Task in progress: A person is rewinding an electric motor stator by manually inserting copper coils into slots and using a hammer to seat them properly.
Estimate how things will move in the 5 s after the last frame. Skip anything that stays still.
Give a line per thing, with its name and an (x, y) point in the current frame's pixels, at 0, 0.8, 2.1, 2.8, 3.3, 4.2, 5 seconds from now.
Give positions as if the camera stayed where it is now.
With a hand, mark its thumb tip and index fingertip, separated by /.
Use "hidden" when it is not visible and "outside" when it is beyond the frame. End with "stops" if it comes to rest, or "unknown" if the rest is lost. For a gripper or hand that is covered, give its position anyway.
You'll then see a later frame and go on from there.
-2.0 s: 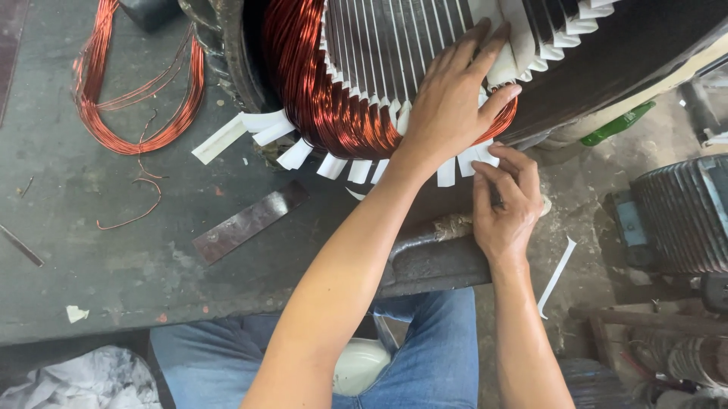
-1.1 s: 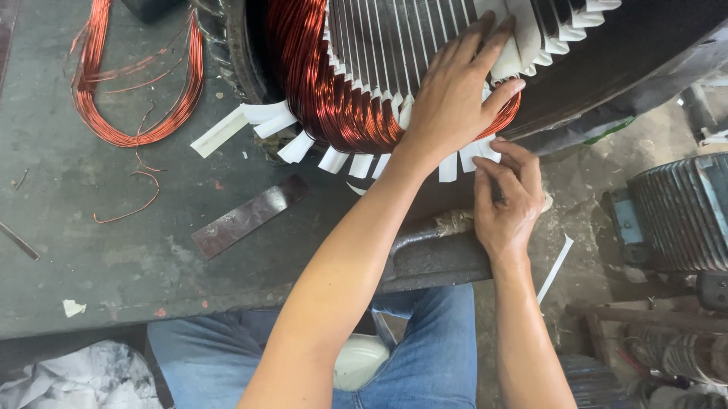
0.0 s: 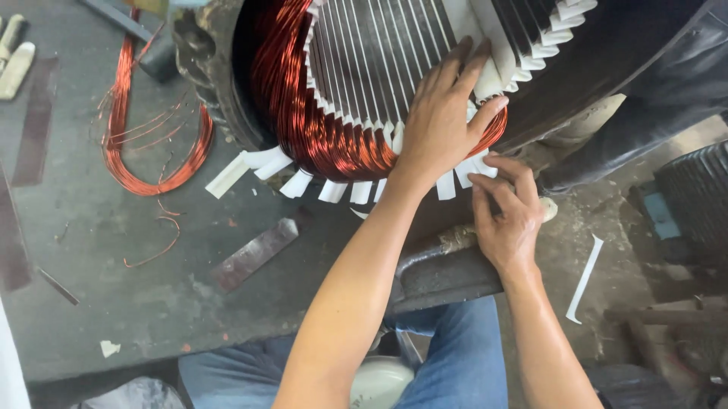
copper wire coil bundle: hidden hidden hidden (422, 35) (411, 32) (504, 68) (562, 70)
folded white slot guide strip: (489, 48) (489, 48) (489, 48) (489, 48) (489, 48) hidden (454, 24)
left hand: (505, 97)/(487, 42) (505, 100)/(487, 44) (505, 100)/(488, 53) outside (435, 121)/(395, 70) (496, 61)/(462, 66) (479, 75)/(462, 64)
right hand: (484, 180)/(472, 177) (484, 181)/(472, 177) (487, 179)/(476, 178) (492, 180)/(483, 178) (535, 170)/(545, 144) (533, 123)/(540, 138) (549, 116)/(530, 135)

